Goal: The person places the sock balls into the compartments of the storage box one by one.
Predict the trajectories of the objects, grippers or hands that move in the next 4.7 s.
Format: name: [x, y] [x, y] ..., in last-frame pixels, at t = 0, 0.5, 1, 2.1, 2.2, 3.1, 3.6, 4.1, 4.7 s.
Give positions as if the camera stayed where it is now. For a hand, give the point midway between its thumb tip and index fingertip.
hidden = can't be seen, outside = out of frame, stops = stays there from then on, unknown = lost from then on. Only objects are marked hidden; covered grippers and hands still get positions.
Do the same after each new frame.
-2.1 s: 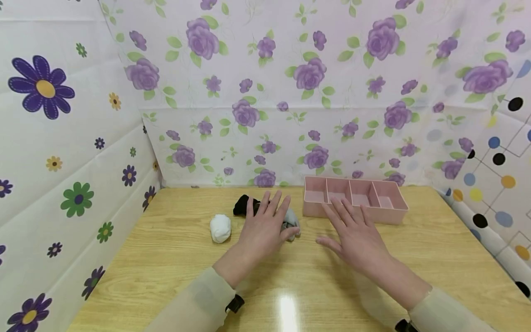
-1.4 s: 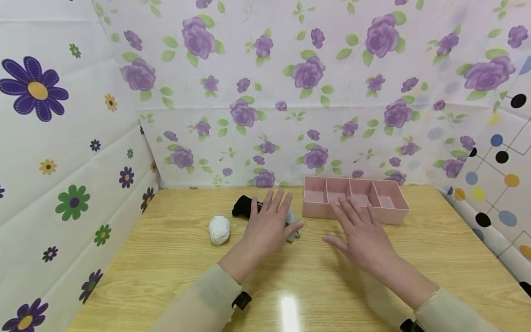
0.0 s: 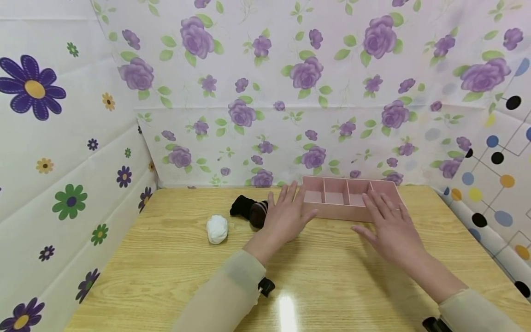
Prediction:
pink storage box with four compartments: [352, 200] [352, 200] [352, 200] [352, 200] [351, 200] [342, 202] [333, 202] [324, 203] [312, 204]
right hand: [353, 209] [363, 207] [370, 204] [380, 200] [380, 200] [371, 201] [362, 201] [352, 203] [342, 205]

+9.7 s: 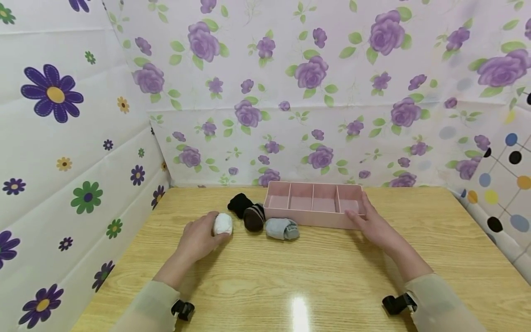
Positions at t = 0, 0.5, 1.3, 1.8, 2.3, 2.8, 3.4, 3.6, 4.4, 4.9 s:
white sock ball: [222, 225] [224, 220] [241, 204] [256, 195] [267, 188] [276, 188] [281, 190] [280, 191] [279, 200] [279, 200]
left hand: [222, 223] [224, 218] [241, 203] [255, 193] [266, 187] [274, 186] [278, 189] [278, 190] [273, 185] [259, 184]

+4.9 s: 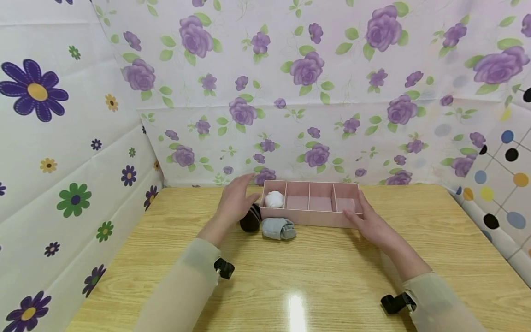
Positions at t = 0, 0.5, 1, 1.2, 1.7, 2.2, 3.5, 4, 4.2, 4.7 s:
black sock ball: [233, 202] [233, 202] [233, 202] [233, 202] [236, 203] [237, 203] [235, 203] [234, 195] [237, 193] [248, 187]
left hand: [255, 183] [241, 185] [235, 192] [234, 195] [233, 200] [235, 202] [233, 200] [232, 192] [234, 189] [247, 184]

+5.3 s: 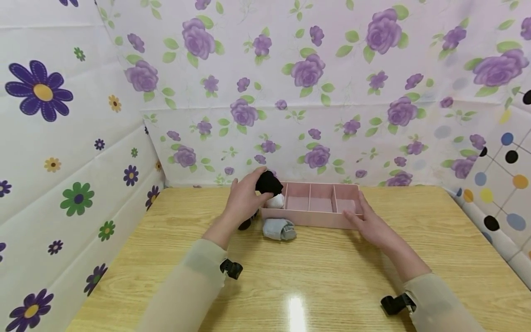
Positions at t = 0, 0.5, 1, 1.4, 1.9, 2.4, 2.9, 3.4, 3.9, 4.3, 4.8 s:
black sock ball: [269, 184] [284, 185] [292, 188] [296, 191] [299, 194] [299, 196] [299, 195] [298, 200] stops
left hand: [266, 180] [281, 181] [290, 184] [294, 186] [297, 189] [299, 191] [295, 191] [291, 188] [283, 188] [274, 191] [261, 198]

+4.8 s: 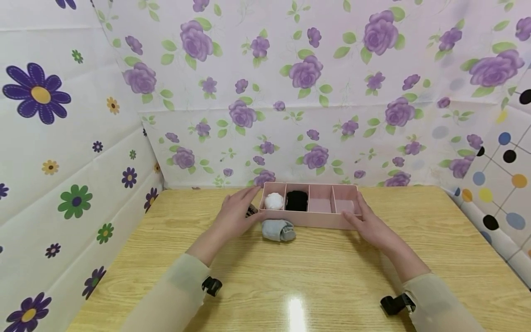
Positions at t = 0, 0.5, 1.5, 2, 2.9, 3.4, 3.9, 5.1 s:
brown striped sock ball: [250, 212] [250, 212] [243, 218] [242, 219] [242, 219] [240, 211] [245, 201] [297, 189]
left hand: [260, 199] [251, 208] [246, 215] [244, 215] [246, 215] [243, 207] [247, 196] [299, 186]

